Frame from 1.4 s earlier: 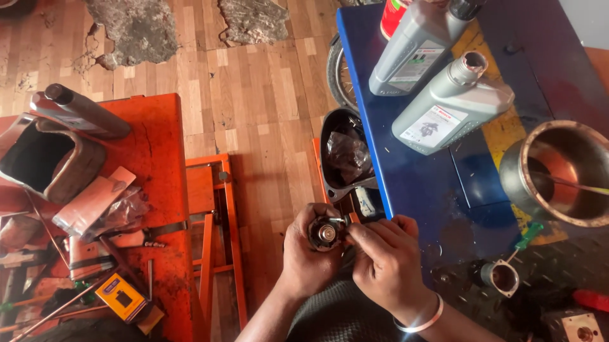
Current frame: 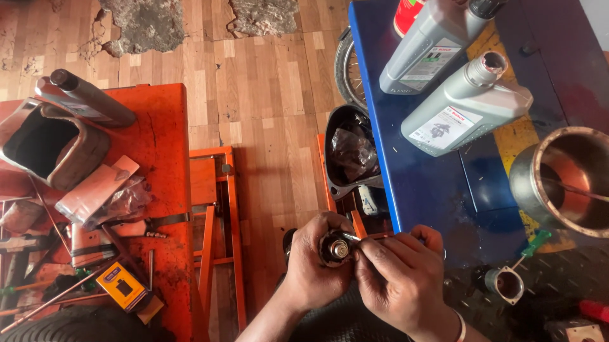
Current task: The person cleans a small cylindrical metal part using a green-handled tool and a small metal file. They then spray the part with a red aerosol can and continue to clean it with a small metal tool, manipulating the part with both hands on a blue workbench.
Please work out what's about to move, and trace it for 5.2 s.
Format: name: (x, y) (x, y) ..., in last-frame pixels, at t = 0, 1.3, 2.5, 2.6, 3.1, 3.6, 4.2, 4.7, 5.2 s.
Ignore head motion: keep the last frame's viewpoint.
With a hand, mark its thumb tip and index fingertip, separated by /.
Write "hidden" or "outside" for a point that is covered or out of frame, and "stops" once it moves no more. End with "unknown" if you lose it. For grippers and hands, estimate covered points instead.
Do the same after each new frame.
small cylindrical metal part: (338, 249) (348, 255) (343, 256) (344, 258) (343, 257) (342, 256) (357, 243) (340, 242) (347, 240)
small thin metal tool: (353, 238) (365, 244) (360, 246) (362, 247) (361, 247) (359, 245) (373, 230) (355, 231) (360, 229)
left hand: (358, 250)/(348, 231) (367, 250)/(358, 237) (358, 254)/(353, 239) (362, 253)/(355, 238) (360, 254)/(353, 239) (363, 253)/(355, 237) (374, 246)/(363, 226) (362, 245)/(356, 224) (359, 246)/(355, 224)
right hand: (358, 253)/(361, 243) (373, 249)/(374, 242) (370, 256)/(368, 246) (369, 255)/(368, 246) (367, 260)/(364, 249) (367, 258)/(364, 245) (378, 256)/(377, 240) (372, 243)/(374, 240) (372, 244)/(369, 237)

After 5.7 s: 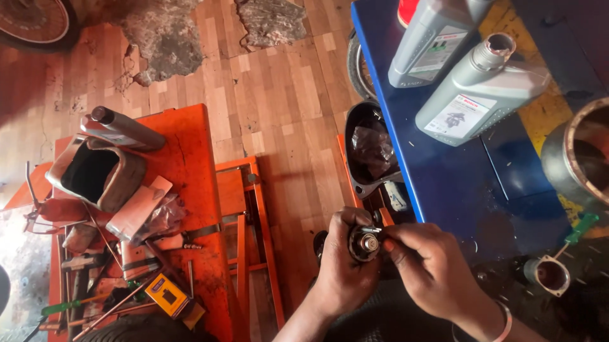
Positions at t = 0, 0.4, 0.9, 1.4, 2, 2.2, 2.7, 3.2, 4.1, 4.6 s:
small thin metal tool: (374, 230) (374, 232) (375, 249) hidden hidden hidden (373, 245) hidden hidden hidden
left hand: (376, 242)/(364, 222) (376, 247)/(367, 225) (374, 244)/(364, 223) (374, 248)/(363, 226) (372, 245)/(358, 226) (372, 249)/(358, 225) (374, 250)/(355, 222) (371, 248)/(351, 222) (370, 243)/(351, 225) (369, 251)/(353, 228)
right hand: (391, 244)/(384, 232) (389, 248)/(386, 237) (386, 250)/(386, 244) (394, 240)/(388, 233) (386, 244)/(385, 232) (386, 240)/(382, 226) (391, 263)/(381, 240) (385, 260)/(378, 244) (379, 255)/(379, 239) (381, 250)/(382, 240)

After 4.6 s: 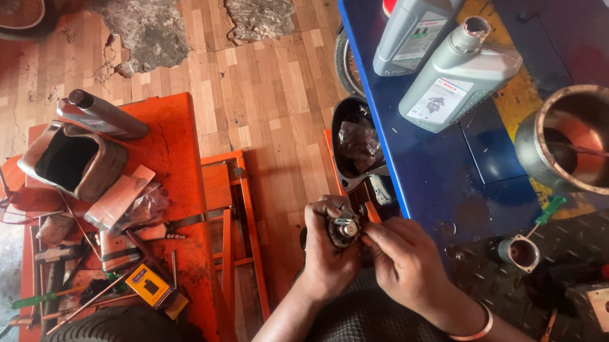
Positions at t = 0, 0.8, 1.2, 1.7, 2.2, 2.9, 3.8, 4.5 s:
small cylindrical metal part: (346, 229) (352, 229) (358, 228) (361, 227) (361, 232) (370, 235) (361, 229) (360, 234)
left hand: (357, 238)/(341, 214) (364, 234)/(348, 214) (368, 234)/(354, 211) (372, 237)/(356, 211) (370, 235)/(358, 214) (368, 254)/(370, 220) (370, 253)/(368, 202) (355, 251)/(371, 218)
right hand: (368, 237)/(369, 227) (382, 242)/(371, 230) (391, 245)/(376, 232) (398, 247)/(384, 228) (376, 246)/(376, 228) (394, 246)/(383, 228) (401, 229)/(398, 208) (388, 236)/(390, 225)

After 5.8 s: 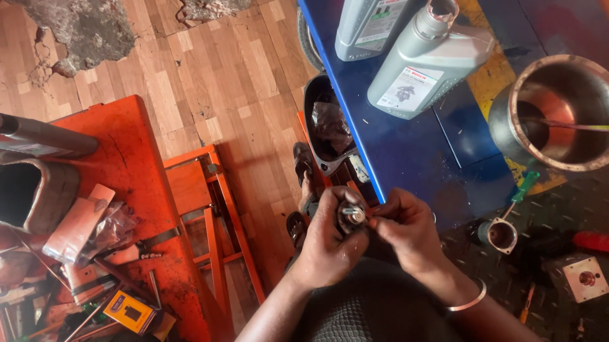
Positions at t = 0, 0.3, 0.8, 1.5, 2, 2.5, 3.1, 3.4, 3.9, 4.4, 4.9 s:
small cylindrical metal part: (353, 216) (351, 217) (353, 223) (352, 223) (344, 224) (337, 235) (354, 232) (358, 231) (348, 217) (341, 214) (322, 219)
small thin metal tool: (366, 218) (365, 211) (365, 218) (363, 219) (363, 210) (349, 228) (361, 220) (365, 218) (371, 236) (355, 228) (338, 221)
left hand: (362, 238)/(361, 205) (358, 238)/(356, 204) (357, 239)/(355, 207) (356, 242)/(355, 210) (355, 247)/(346, 211) (314, 221)/(350, 215) (338, 211)/(361, 216) (347, 211)/(364, 215) (359, 221)/(350, 203) (327, 200)/(346, 192) (294, 191)/(318, 205)
right hand: (373, 221)/(381, 218) (373, 213)/(381, 209) (371, 225)/(375, 220) (367, 226)/(367, 212) (372, 220)/(376, 212) (358, 237)/(358, 232) (361, 247)/(368, 235) (358, 239)/(369, 226) (374, 232)/(377, 230) (376, 215)/(375, 200) (351, 232)/(346, 223)

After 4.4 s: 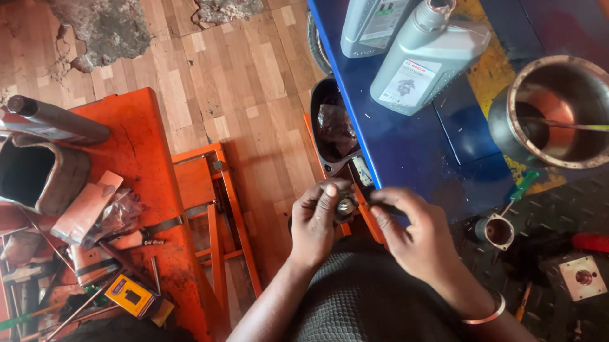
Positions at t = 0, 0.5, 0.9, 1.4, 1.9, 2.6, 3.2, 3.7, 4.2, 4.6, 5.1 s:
small cylindrical metal part: (344, 205) (325, 209) (325, 211) (326, 208) (327, 207) (329, 206) (334, 210) (337, 213) (340, 213) (339, 217) (347, 223)
small thin metal tool: (358, 220) (341, 211) (341, 213) (341, 216) (341, 220) (341, 225) hidden hidden (348, 231) (359, 212) (360, 221)
left hand: (331, 190)/(350, 185) (300, 181)/(322, 195) (283, 187)/(319, 195) (281, 186)/(320, 196) (283, 185)/(321, 195) (280, 188)/(325, 196) (280, 191)/(327, 201) (285, 191)/(331, 203) (289, 190)/(331, 202) (285, 192)/(333, 204) (294, 204)/(346, 212)
right hand: (379, 206)/(378, 192) (353, 223)/(349, 213) (351, 236)/(344, 223) (351, 230)/(349, 218) (356, 230)/(356, 221) (355, 236)/(355, 222) (359, 232)/(360, 221) (364, 229)/(366, 222) (368, 246)/(365, 239) (375, 223)/(373, 212) (373, 234)/(372, 225)

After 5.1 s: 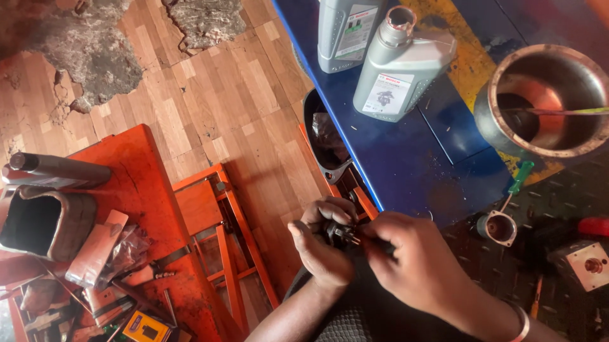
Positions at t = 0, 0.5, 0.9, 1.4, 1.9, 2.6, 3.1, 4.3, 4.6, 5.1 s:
small cylindrical metal part: (343, 235) (346, 240) (345, 241) (355, 268) (347, 291) (350, 292) (347, 287) (349, 283) (357, 273) (363, 266)
small thin metal tool: (356, 231) (359, 236) (362, 241) (375, 260) (362, 282) (362, 280) (365, 276) (365, 275) (368, 268) hidden
left hand: (287, 224)/(341, 223) (285, 228)/(342, 231) (285, 224)/(335, 232) (296, 251)/(345, 256) (287, 275)/(329, 279) (295, 280)/(339, 279) (292, 270)/(331, 275) (292, 263)/(336, 268) (306, 236)/(348, 252) (325, 224)/(360, 249)
right hand: (371, 243)/(369, 234) (369, 240)/(362, 245) (374, 252)/(366, 251) (386, 273)/(387, 262) (374, 288)/(370, 288) (375, 290)/(373, 282) (379, 285)/(376, 272) (379, 287)/(377, 275) (384, 284)/(387, 276) (379, 283)/(375, 268)

